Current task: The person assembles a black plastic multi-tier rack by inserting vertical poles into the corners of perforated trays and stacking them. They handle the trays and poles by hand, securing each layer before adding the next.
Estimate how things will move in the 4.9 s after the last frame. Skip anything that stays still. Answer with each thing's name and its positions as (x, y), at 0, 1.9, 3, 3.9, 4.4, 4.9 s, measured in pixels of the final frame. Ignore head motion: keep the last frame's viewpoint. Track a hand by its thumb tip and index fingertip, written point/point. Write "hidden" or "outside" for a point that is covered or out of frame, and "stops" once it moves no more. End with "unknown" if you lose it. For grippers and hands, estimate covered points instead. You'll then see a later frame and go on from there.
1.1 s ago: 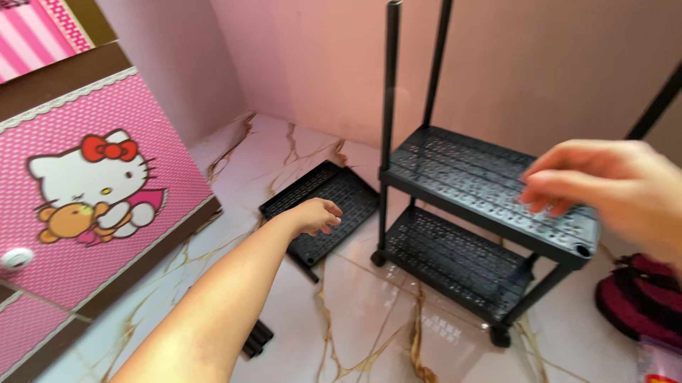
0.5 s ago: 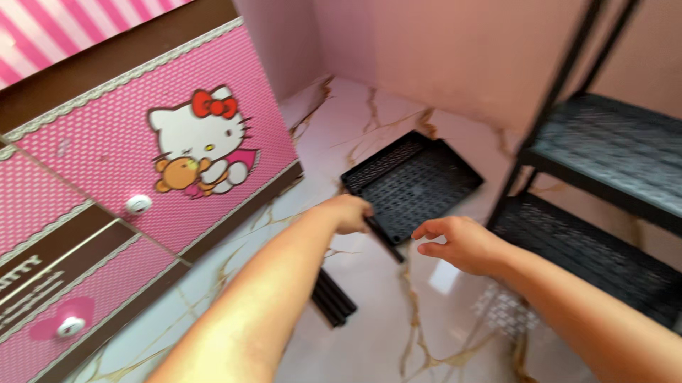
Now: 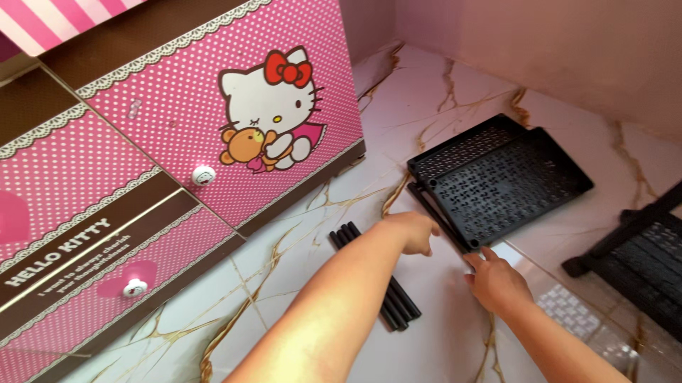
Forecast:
black plastic pole: (440, 221) outside outside hidden hidden hidden
left hand: (426, 256)/(437, 234) outside outside outside outside outside

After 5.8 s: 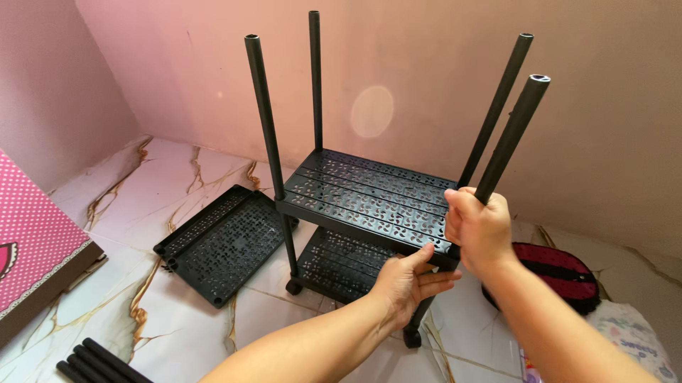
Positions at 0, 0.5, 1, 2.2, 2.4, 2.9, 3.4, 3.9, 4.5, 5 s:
black plastic pole: (494, 170) (484, 169) (485, 168) (480, 151) (472, 151) (478, 161) (472, 166) stops
left hand: (429, 242)/(442, 259) (422, 243)/(431, 258) (428, 243)/(438, 253) (427, 238)/(427, 257) (420, 239)/(417, 245) (363, 215)/(378, 229) (366, 217)/(381, 228) (382, 226)/(387, 247) (335, 238)/(354, 211) (315, 193)/(329, 167)
right hand: (451, 193)/(467, 216) (471, 190)/(451, 222) (447, 194)/(453, 224) (460, 157)/(471, 178) (460, 158)/(472, 178) (452, 176)/(464, 197) (467, 136)/(499, 108) (376, 226)/(381, 181) (398, 246)/(381, 205) (340, 239)/(340, 195)

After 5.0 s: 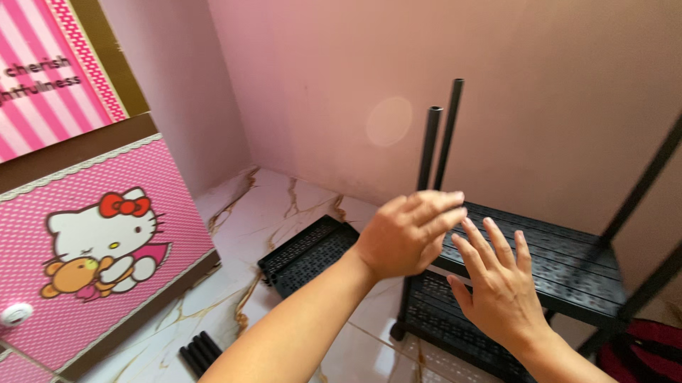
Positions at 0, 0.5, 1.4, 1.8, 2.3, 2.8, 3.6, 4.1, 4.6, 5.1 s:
black perforated tray: (314, 266) (314, 266) (314, 266) (314, 266) (319, 262) (325, 262) (272, 215) (301, 162) (408, 77) (533, 56)
left hand: (441, 231)/(461, 210) (299, 170)/(279, 139) (296, 267)/(278, 261) (307, 284)/(296, 283) (282, 279)/(276, 278) (280, 274)/(272, 274) (284, 234)/(288, 241) (281, 197)/(306, 206) (292, 149)/(296, 150) (346, 113)/(350, 108)
right hand: (451, 277)/(457, 235) (359, 277)/(358, 239) (327, 292)/(326, 256) (308, 308)/(309, 276) (307, 327)/(305, 310) (310, 304)/(309, 300) (305, 220)/(313, 204) (342, 150)/(348, 122) (555, 27)/(565, 12) outside

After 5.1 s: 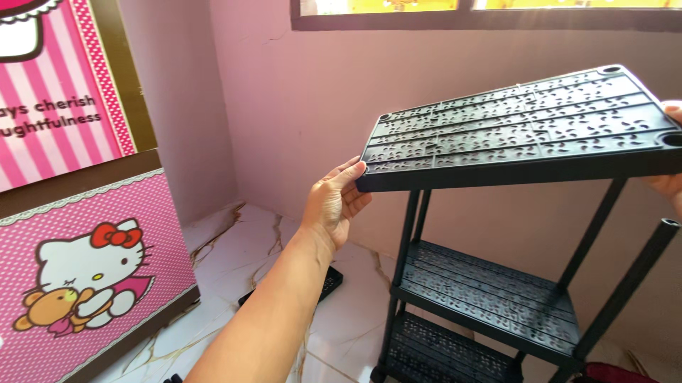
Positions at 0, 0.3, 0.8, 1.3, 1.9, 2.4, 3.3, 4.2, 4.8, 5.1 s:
black perforated tray: (511, 130) (535, 152) (562, 165) (580, 152) (568, 167) (558, 171) (547, 167) (539, 166) (533, 159) (544, 157)
left hand: (360, 164)/(362, 158) (388, 167)/(390, 163) (408, 163)/(409, 164) (431, 144)/(428, 144) (432, 148)/(435, 147) (427, 151)/(431, 155) (417, 146)/(417, 153) (410, 151)/(413, 160) (410, 174)/(417, 171) (410, 176)/(417, 172)
right hand: (650, 119)/(625, 132) outside/(671, 167) outside outside outside outside (681, 224)/outside (427, 181)/(414, 150) (428, 175)/(423, 148) (434, 178)/(427, 146)

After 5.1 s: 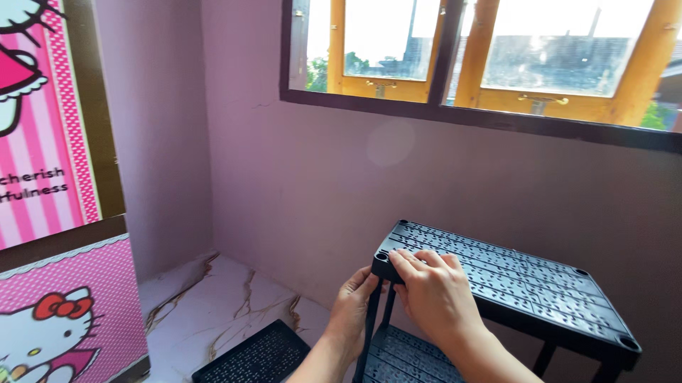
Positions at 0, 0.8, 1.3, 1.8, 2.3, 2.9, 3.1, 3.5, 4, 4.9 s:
black perforated tray: (501, 285) (511, 288) (520, 290) (518, 295) (512, 301) (487, 288) (488, 287) (496, 288) (501, 287) (493, 286)
left hand: (377, 273)/(385, 268) (370, 288)/(380, 283) (371, 292)/(381, 286) (373, 293)/(383, 286) (369, 292)/(375, 284) (367, 291)/(375, 286) (369, 290)/(376, 286) (372, 293)/(382, 285) (367, 275)/(382, 281) (375, 292)/(382, 284)
right hand: (398, 285)/(393, 251) (410, 296)/(395, 262) (412, 304)/(402, 267) (411, 304)/(401, 265) (413, 301)/(394, 266) (408, 305)/(387, 265) (411, 304)/(389, 266) (412, 306)/(391, 267) (406, 308)/(391, 266) (402, 310)/(392, 268)

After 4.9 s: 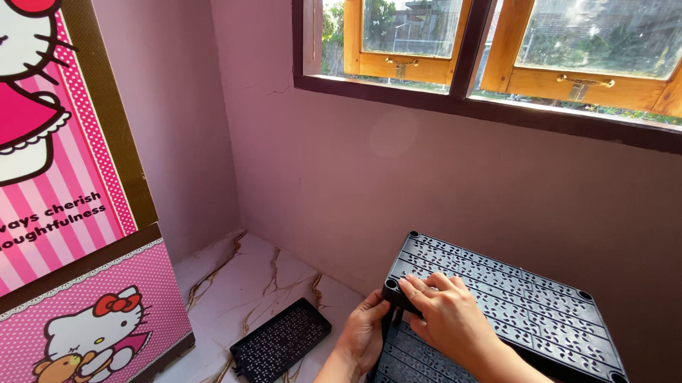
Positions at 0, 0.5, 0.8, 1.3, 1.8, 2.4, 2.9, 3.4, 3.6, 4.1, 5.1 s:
black perforated tray: (503, 305) (506, 304) (501, 303) (502, 284) (482, 224) (509, 291) (494, 304) (501, 289) (516, 290) (504, 302) (499, 300)
left hand: (387, 299)/(394, 291) (386, 297)/(396, 291) (384, 296)/(391, 289) (388, 286)/(394, 283) (379, 227)/(370, 220) (387, 314)/(386, 293) (392, 307)/(393, 292) (390, 295)/(399, 290) (392, 293)/(400, 289) (388, 300)/(396, 292) (393, 303)/(397, 293)
right hand: (411, 321)/(403, 280) (420, 321)/(407, 278) (414, 319)/(401, 277) (418, 273)/(416, 252) (434, 216)/(425, 189) (425, 301)/(421, 277) (417, 321)/(417, 302) (422, 307)/(419, 285) (427, 300)/(427, 286) (416, 314)/(417, 301) (417, 313)/(419, 302)

